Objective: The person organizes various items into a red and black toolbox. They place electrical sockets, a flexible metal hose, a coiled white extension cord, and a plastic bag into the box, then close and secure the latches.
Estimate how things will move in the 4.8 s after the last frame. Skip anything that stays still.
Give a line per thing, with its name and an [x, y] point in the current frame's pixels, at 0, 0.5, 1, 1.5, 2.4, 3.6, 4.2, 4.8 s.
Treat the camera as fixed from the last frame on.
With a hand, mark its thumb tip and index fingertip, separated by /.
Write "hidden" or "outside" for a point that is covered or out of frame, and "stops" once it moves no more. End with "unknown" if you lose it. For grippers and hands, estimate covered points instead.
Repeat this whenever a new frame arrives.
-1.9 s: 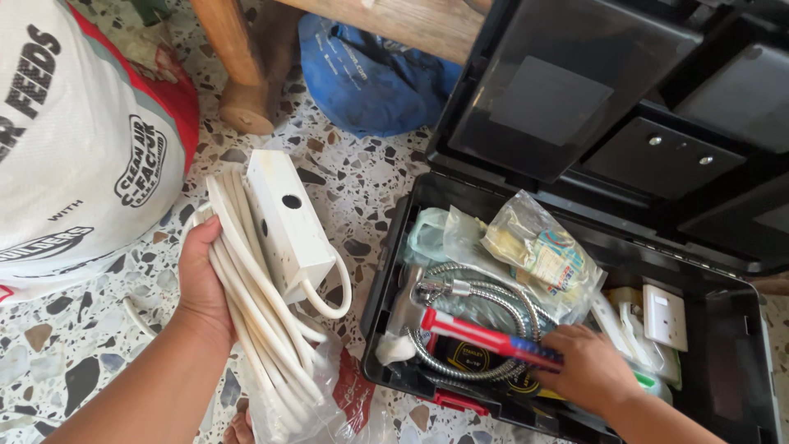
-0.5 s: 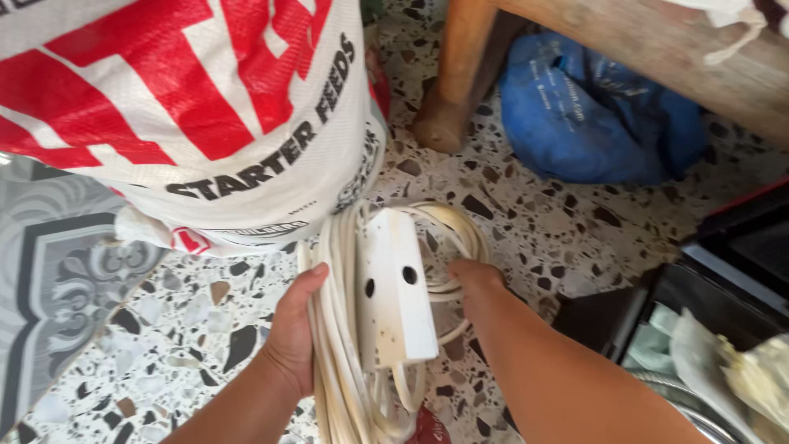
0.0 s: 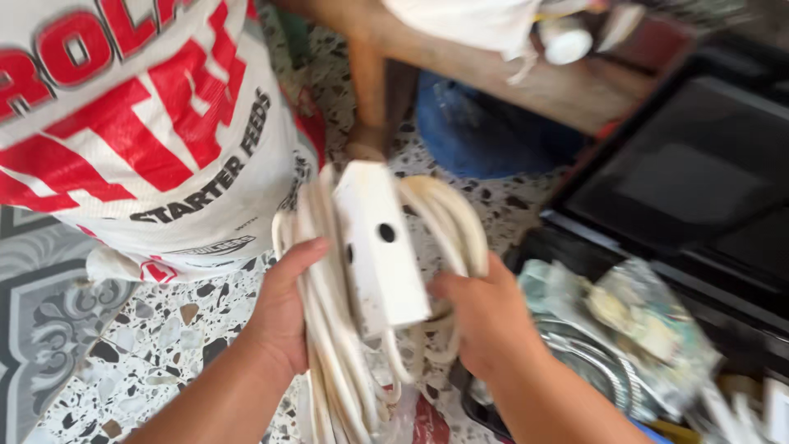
coiled white extension cord with socket box: [351, 290] outside outside [670, 349] [617, 353] [618, 343] [606, 350] [597, 343]
small coil of cream cable: [446, 247] outside outside outside outside stops
left hand: [327, 239]/[369, 244] outside outside [705, 432]/[713, 398] outside/[666, 440] [609, 383]/[636, 376] outside/[679, 369] [686, 403]/[665, 319]
right hand: [438, 277]/[445, 250] outside outside/[783, 425] outside/[769, 426] [710, 408]/[776, 375] [739, 383]/[771, 375] [742, 395]/[736, 382] [681, 357]/[730, 344]

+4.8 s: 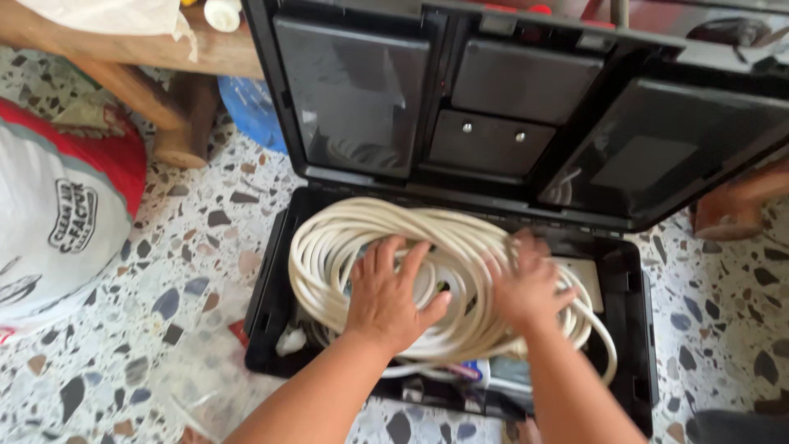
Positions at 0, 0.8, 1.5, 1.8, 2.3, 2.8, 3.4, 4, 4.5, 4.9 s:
red and black toolbox: [459, 241] [459, 241] [459, 241] [459, 241] [459, 241] [459, 241] [459, 241] [459, 241] [459, 241] [475, 233]
coiled white extension cord with socket box: [407, 281] [417, 296] stops
clear plastic bag with red label: [210, 364] [210, 364] [208, 428] [132, 337] [501, 303] [575, 347] [566, 379] stops
left hand: [454, 308]/[432, 243] [408, 269]/[393, 219] [210, 371]/[193, 347] [125, 296]/[163, 276] [466, 314]/[460, 296] [560, 362]/[568, 352] [530, 380]/[526, 372] [510, 121]/outside [447, 127]/[470, 3] [451, 173]/[477, 49]
right hand: [481, 269]/[525, 242] [438, 285]/[484, 238] outside/[250, 386] [181, 433]/[250, 294] [541, 311]/[545, 290] [580, 369]/[587, 332] [548, 362]/[552, 363] [574, 99]/[589, 37] [538, 139]/[550, 95] [546, 202]/[572, 114]

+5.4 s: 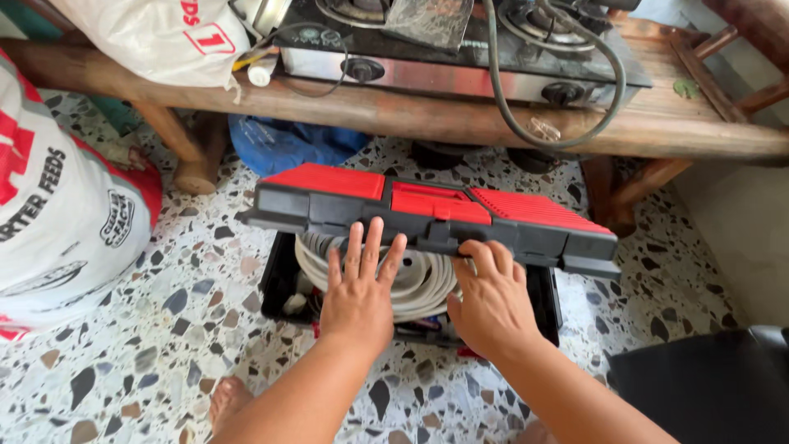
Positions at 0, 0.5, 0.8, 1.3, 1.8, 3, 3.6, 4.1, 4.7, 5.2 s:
red and black toolbox: [425, 247] [416, 258] [413, 256] [417, 253] [419, 255] [419, 255] [419, 255] [419, 255] [424, 247] [425, 210]
left hand: [372, 297]/[398, 233] [360, 368]/[365, 324] [373, 308]/[393, 262] [380, 309]/[399, 275] [378, 357]/[395, 301] [397, 270]/[379, 208] [381, 247]/[350, 215] [301, 215]/[254, 211] [331, 303]/[289, 228] [337, 261]/[300, 189]
right hand: [452, 300]/[453, 252] [443, 351]/[441, 325] [439, 328]/[432, 274] [421, 339]/[429, 282] [435, 348]/[444, 308] [462, 275]/[464, 231] [462, 275]/[462, 235] [444, 302]/[469, 232] [481, 324]/[497, 254] [486, 278]/[495, 215]

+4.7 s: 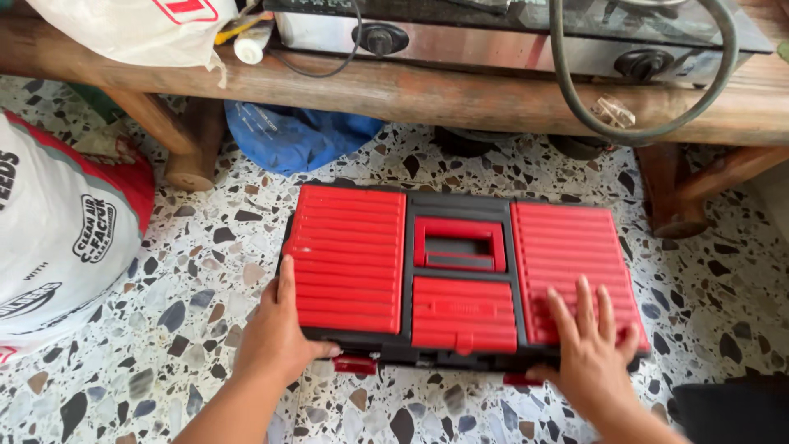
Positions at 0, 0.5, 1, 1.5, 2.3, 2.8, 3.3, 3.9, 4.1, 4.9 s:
red and black toolbox: [459, 281] [459, 230] [465, 215] stops
gray utility knife: hidden [560, 315] [560, 315] [560, 315] [530, 341] [518, 336] [570, 297] [554, 266] [533, 280] [530, 285]
left hand: [337, 353]/[280, 254] [345, 294]/[294, 200] [354, 272]/[305, 179] [501, 292]/[496, 284] [453, 286]/[451, 287] [438, 289]/[423, 293] [429, 284]/[433, 273] [439, 283]/[445, 278] [442, 283]/[442, 274] [426, 289]/[423, 287]
right hand: [527, 370]/[550, 282] [533, 310]/[546, 230] [539, 294]/[553, 214] [564, 337]/[610, 328] [520, 392]/[536, 387] [509, 373]/[507, 375] [504, 317]/[516, 307] [509, 275]/[510, 257] [498, 283]/[502, 270] [497, 303]/[500, 295]

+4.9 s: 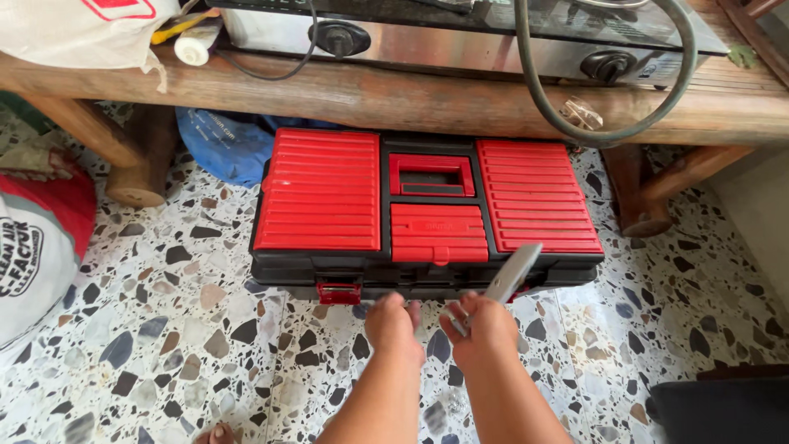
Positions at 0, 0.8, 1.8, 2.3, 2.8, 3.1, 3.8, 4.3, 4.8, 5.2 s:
red and black toolbox: [429, 213] [429, 213] [427, 220] [425, 254] [429, 257] [429, 257] [429, 252] [428, 228] [431, 223] [425, 231]
gray utility knife: [503, 284] [541, 286] [561, 315] [595, 416] [535, 405] [534, 406] [489, 383] hidden hidden hidden
left hand: [395, 295]/[392, 293] [410, 288]/[412, 280] [321, 322]/[333, 318] [304, 359]/[320, 362] [353, 314]/[355, 311] [376, 349]/[373, 291] [377, 376]/[391, 316] [372, 223]/[427, 131] [379, 214]/[434, 116] [380, 225]/[428, 135]
right hand: [467, 304]/[470, 295] [496, 300]/[497, 282] [519, 305]/[517, 314] [524, 372]/[518, 382] [476, 330]/[470, 320] [476, 305]/[480, 295] [459, 298]/[457, 291] [517, 292]/[513, 272] [488, 333]/[462, 317] [489, 286]/[456, 264]

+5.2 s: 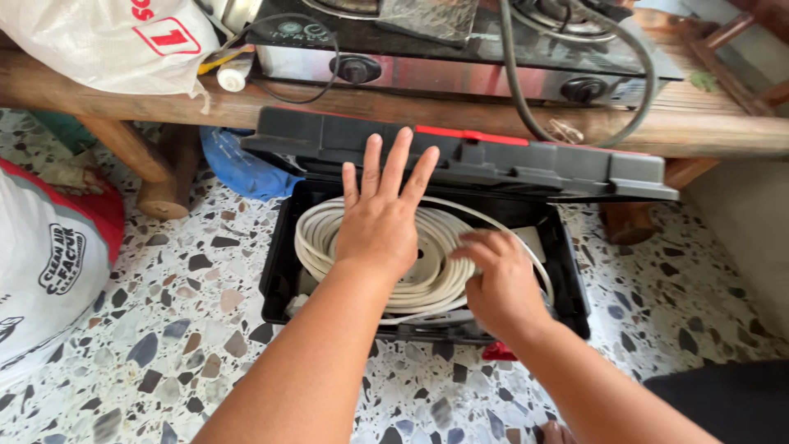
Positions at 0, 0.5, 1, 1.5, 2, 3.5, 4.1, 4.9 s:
red and black toolbox: [432, 228] [432, 254] [428, 254] [433, 246] [430, 248] [429, 253] [426, 253] [425, 247]
left hand: [393, 219]/[433, 146] [367, 317]/[408, 251] [369, 358]/[365, 309] [319, 331]/[325, 329] [339, 294]/[337, 309] [343, 309]/[341, 302] [342, 310]/[340, 308] [343, 305]/[344, 319]
right hand: [484, 274]/[456, 254] [525, 294]/[532, 266] [516, 355]/[519, 353] [522, 359]/[520, 351] [532, 313]/[513, 326] [519, 354]/[509, 346] [519, 332]/[502, 338] [526, 314]/[520, 318]

